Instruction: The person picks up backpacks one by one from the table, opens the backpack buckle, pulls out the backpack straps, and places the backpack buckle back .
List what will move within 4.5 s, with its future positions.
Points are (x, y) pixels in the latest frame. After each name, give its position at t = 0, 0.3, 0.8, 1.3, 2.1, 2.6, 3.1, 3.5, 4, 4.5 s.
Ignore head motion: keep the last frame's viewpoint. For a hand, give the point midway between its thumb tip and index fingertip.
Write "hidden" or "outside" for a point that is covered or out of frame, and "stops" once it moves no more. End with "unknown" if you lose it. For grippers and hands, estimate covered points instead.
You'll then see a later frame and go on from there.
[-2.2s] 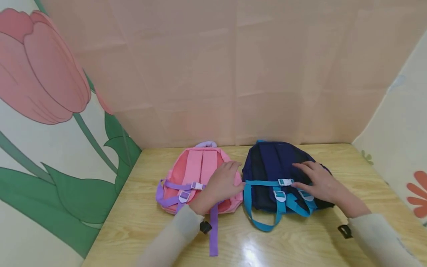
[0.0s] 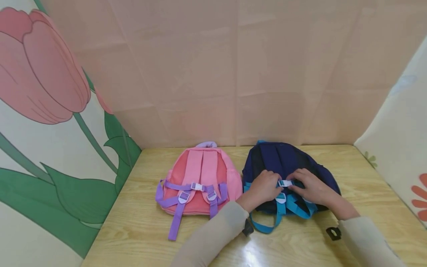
left hand: (289, 184) (291, 185) (290, 183) (288, 183) (287, 184) (286, 182) (287, 182) (283, 182) (283, 182) (280, 181)

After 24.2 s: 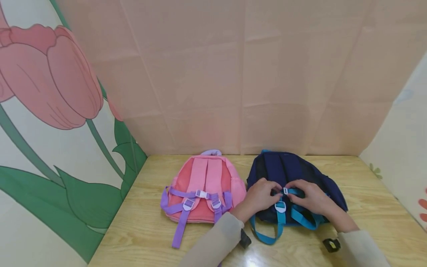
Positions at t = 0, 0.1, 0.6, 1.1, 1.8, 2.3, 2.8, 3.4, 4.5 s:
right hand: (296, 192) (297, 193) (300, 193) (304, 193) (307, 194) (309, 194) (312, 194) (314, 195) (319, 194)

